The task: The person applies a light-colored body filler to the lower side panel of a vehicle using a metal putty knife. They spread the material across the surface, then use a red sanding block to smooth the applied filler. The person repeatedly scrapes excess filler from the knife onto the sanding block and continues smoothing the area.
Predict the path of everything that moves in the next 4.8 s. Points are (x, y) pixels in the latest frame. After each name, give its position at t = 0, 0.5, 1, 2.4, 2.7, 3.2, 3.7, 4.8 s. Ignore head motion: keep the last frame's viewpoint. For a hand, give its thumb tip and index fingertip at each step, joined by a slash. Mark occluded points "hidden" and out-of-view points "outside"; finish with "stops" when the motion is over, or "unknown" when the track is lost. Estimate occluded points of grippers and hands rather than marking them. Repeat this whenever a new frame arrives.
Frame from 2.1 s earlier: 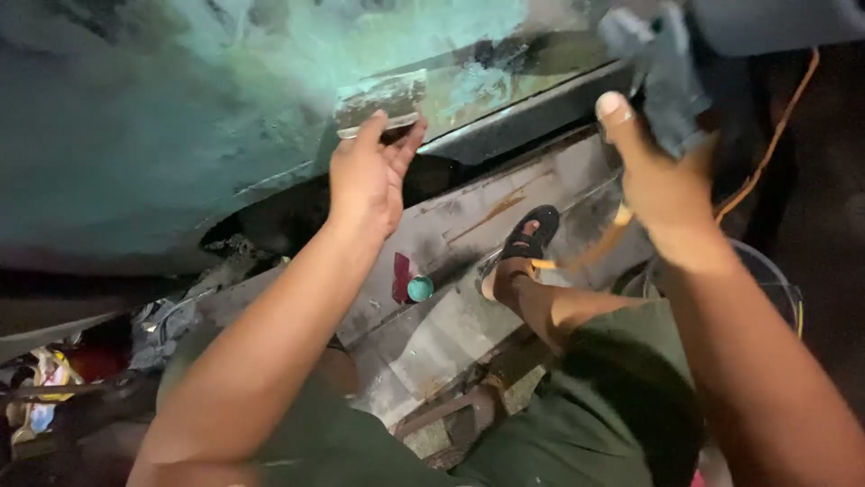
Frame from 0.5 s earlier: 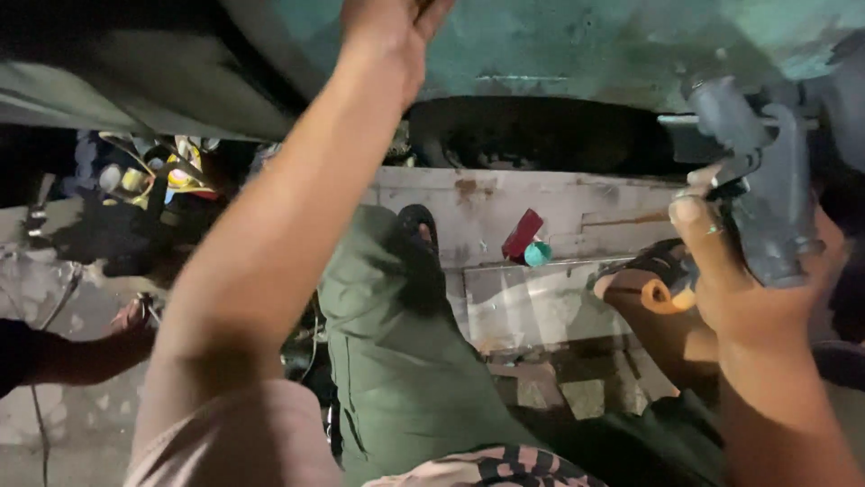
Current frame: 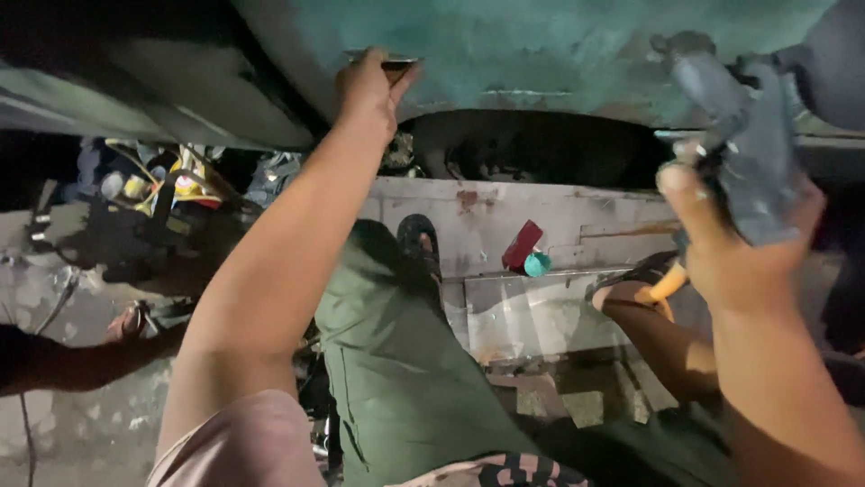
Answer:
metal putty knife: (383, 60) (441, 0) (624, 69) outside (823, 58) (844, 63) (632, 107) (669, 81)
gray spray gun with orange hose: (753, 129) outside outside outside outside outside outside (850, 243)
left hand: (382, 53)/(388, 58) (437, 1)/(445, 5) (620, 74)/(612, 75) outside (838, 54)/(827, 63) (856, 80)/(839, 80) (643, 111)/(631, 116) (684, 91)/(668, 95)
right hand: (680, 162)/(749, 92) (780, 154)/outside outside outside outside outside (856, 251)/outside (781, 249)/(804, 239)

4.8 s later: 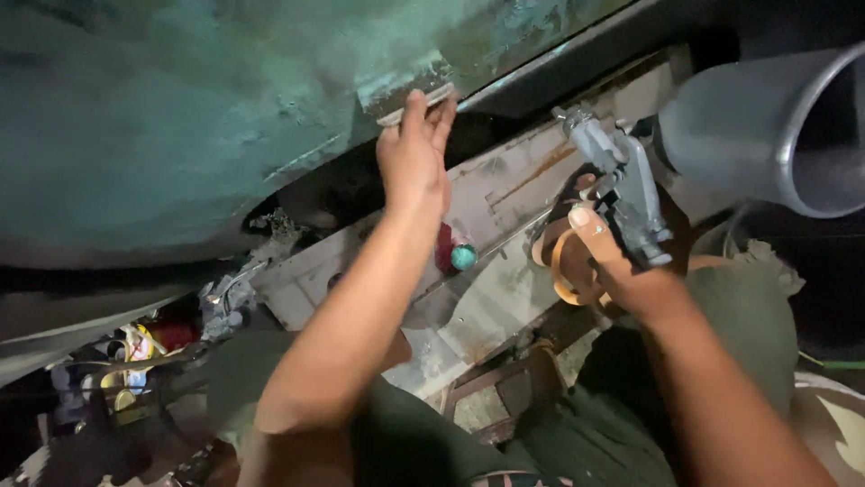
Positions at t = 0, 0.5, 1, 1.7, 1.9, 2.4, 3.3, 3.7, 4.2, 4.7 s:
metal putty knife: (407, 89) (445, 110) (436, 123) (382, 149) (338, 179) (301, 184) (284, 194) (326, 181) (374, 115) (413, 66)
gray spray gun with orange hose: (630, 172) (632, 187) (629, 167) (621, 174) (602, 189) (572, 204) (542, 166) (662, 100) (729, 83) outside
left hand: (419, 96)/(423, 96) (457, 107)/(457, 117) (446, 133)/(456, 135) (389, 163)/(397, 155) (347, 187)/(345, 190) (319, 194)/(337, 186) (292, 208)/(297, 199) (334, 197)/(326, 208) (381, 132)/(377, 138) (425, 61)/(406, 84)
right hand: (571, 213)/(597, 182) (571, 212)/(589, 188) (590, 209)/(618, 161) (570, 217)/(594, 173) (560, 226)/(591, 173) (537, 245)/(548, 225) (500, 223)/(549, 156) (577, 150)/(586, 126) (641, 133)/(636, 182) (663, 26)/(686, 23)

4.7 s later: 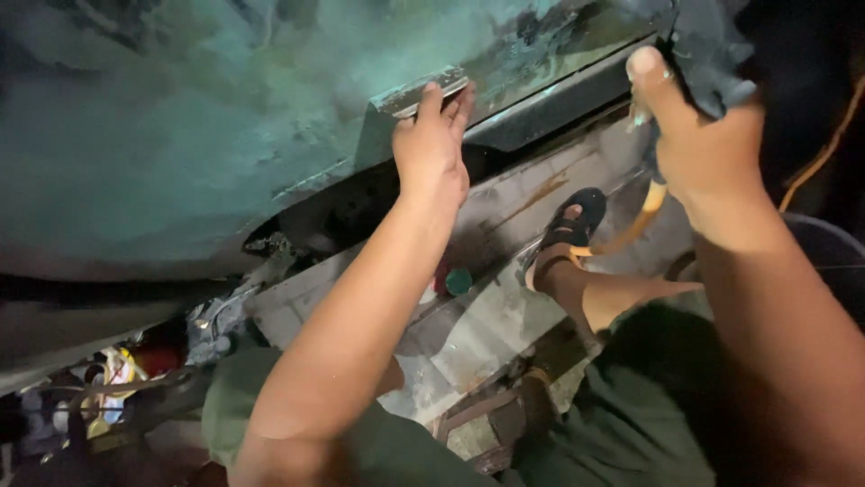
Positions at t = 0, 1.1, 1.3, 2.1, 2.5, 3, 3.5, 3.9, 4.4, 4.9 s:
metal putty knife: (420, 95) (353, 78) (342, 63) (313, 112) (269, 188) (235, 192) (194, 152) (259, 155) (274, 188) (243, 122)
gray spray gun with orange hose: (705, 41) (688, 136) (662, 157) (627, 185) (582, 219) (465, 185) (491, 200) (544, 201) (561, 200) (546, 215)
left hand: (432, 90)/(412, 111) (349, 71)/(350, 71) (343, 63)/(364, 62) (328, 133)/(337, 134) (279, 204)/(283, 200) (232, 199)/(246, 200) (193, 155)/(210, 148) (265, 163)/(268, 160) (278, 199)/(292, 198) (286, 161)/(305, 186)
right hand: (642, 66)/(661, 65) (624, 186)/(683, 92) (605, 199)/(638, 124) (577, 233)/(590, 219) (535, 263)/(550, 237) (433, 239)/(447, 233) (458, 242)/(467, 227) (510, 254)/(533, 255) (523, 254)/(533, 217) (518, 260)/(533, 230)

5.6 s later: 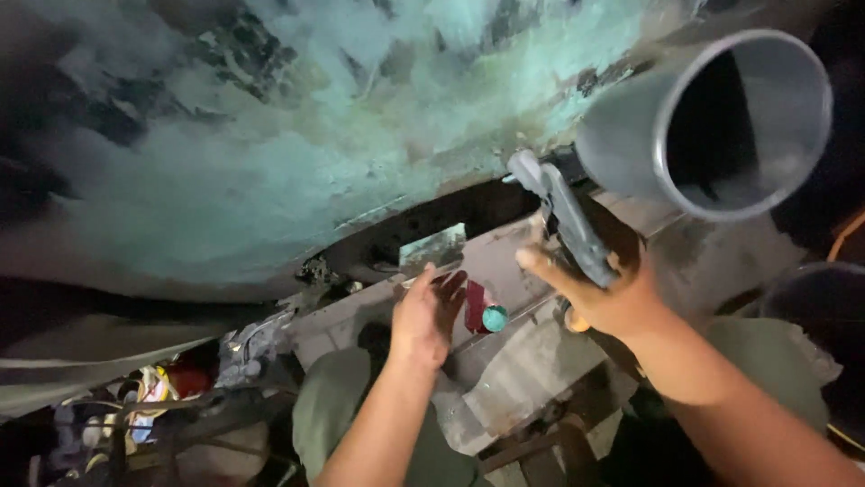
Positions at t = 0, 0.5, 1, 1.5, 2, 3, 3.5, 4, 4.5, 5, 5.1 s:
metal putty knife: (432, 252) (432, 250) (410, 269) (487, 268) (571, 139) (589, 121) (465, 213) (386, 238) (357, 217) (309, 206) (337, 231)
gray spray gun with orange hose: (565, 200) (655, 169) outside outside (822, 259) (775, 281) (731, 275) (650, 262) (612, 282) (631, 279) (640, 266)
left hand: (434, 270)/(446, 272) (437, 260)/(442, 264) (414, 281)/(419, 279) (492, 280)/(489, 279) (591, 147)/(578, 161) (601, 112)/(563, 135) (475, 228)/(473, 219) (394, 253)/(398, 248) (367, 220)/(381, 217) (325, 224)/(337, 216) (336, 238)/(332, 238)
right hand: (503, 262)/(548, 241) (601, 212)/(649, 151) (796, 243)/outside (783, 284)/(796, 279) (743, 279)/(774, 254) (714, 313)/(713, 295) (679, 315)/(694, 296) (609, 315)/(618, 300) (585, 329)/(587, 308) (601, 331)/(605, 288) (604, 325)/(628, 242)

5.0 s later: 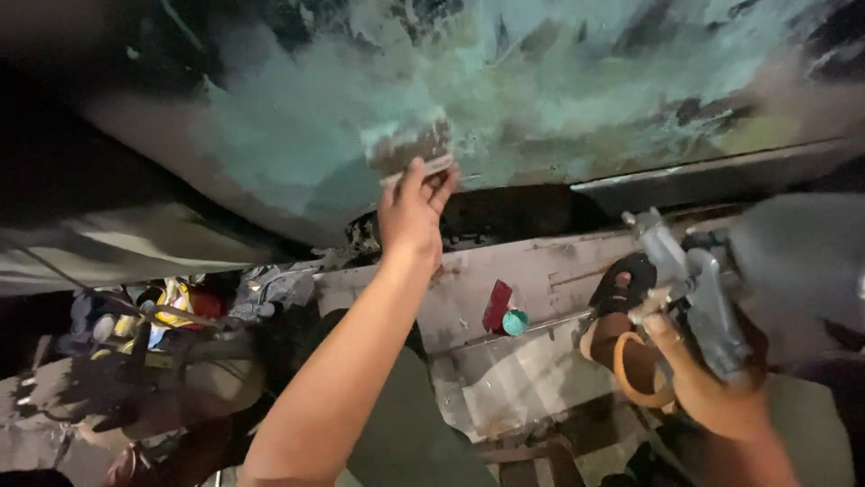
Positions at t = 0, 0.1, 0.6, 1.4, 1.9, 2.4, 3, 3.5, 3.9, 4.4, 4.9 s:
metal putty knife: (408, 147) (420, 180) (434, 137) (423, 150) (434, 170) (456, 214) (412, 169) (439, 168) (447, 132) (473, 214) (470, 204)
gray spray gun with orange hose: (700, 284) (713, 275) (675, 290) (678, 313) (668, 301) (646, 310) (714, 293) (705, 323) (723, 312) (732, 278) (808, 202)
left hand: (420, 167)/(427, 165) (421, 185)/(411, 187) (446, 140)/(450, 154) (421, 167)/(422, 160) (445, 200)/(453, 178) (448, 223)/(426, 233) (405, 169)/(384, 188) (427, 169)/(410, 185) (439, 124)/(442, 118) (467, 211)/(440, 233) (462, 201)/(432, 226)
right hand: (658, 325)/(669, 289) (662, 321)/(705, 252) (627, 337)/(635, 315) (637, 352)/(647, 348) (629, 342)/(645, 325) (611, 345)/(613, 330) (657, 340)/(666, 306) (658, 354)/(659, 337) (666, 348)/(667, 336) (671, 311)/(699, 283) (737, 225)/(814, 162)

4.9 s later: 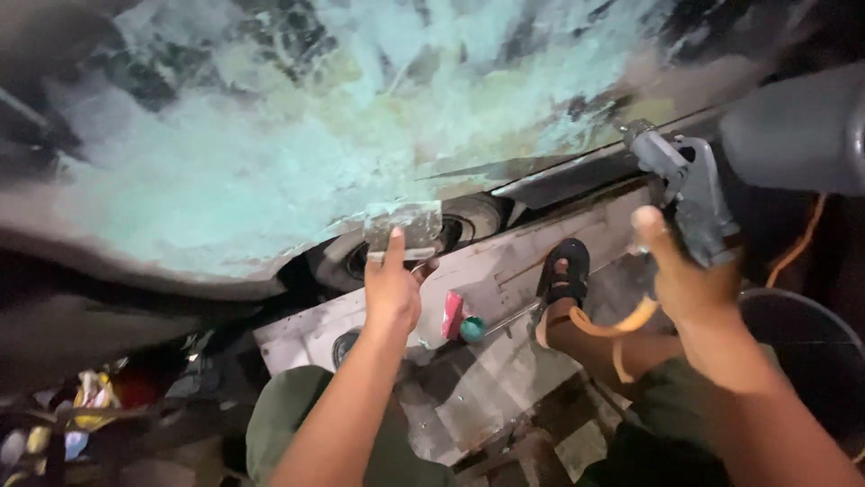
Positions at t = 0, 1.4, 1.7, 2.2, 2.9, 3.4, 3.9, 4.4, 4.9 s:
metal putty knife: (403, 229) (366, 269) (369, 280) (374, 290) (382, 276) (375, 263) (383, 281) (368, 281) (368, 286)
gray spray gun with orange hose: (696, 183) (512, 295) (517, 288) (518, 287) (511, 281) stops
flat red sanding block: (451, 314) (451, 314) (451, 314) (451, 314) (451, 314) (456, 310) (493, 293) (493, 325) (493, 329)
left hand: (393, 229)/(370, 256) (359, 275)/(365, 279) (356, 288)/(368, 294) (363, 291)/(364, 296) (377, 270)/(365, 261) (384, 269)/(370, 245) (378, 314)/(375, 299) (358, 289)/(357, 281) (354, 293)/(360, 289)
right hand: (643, 214)/(693, 146) (515, 312)/(523, 297) (536, 302)/(530, 278) (520, 295)/(530, 276) (500, 298)/(514, 283) (460, 302)/(474, 307) (501, 294)/(504, 295) (498, 329)/(502, 326) (493, 332)/(497, 330)

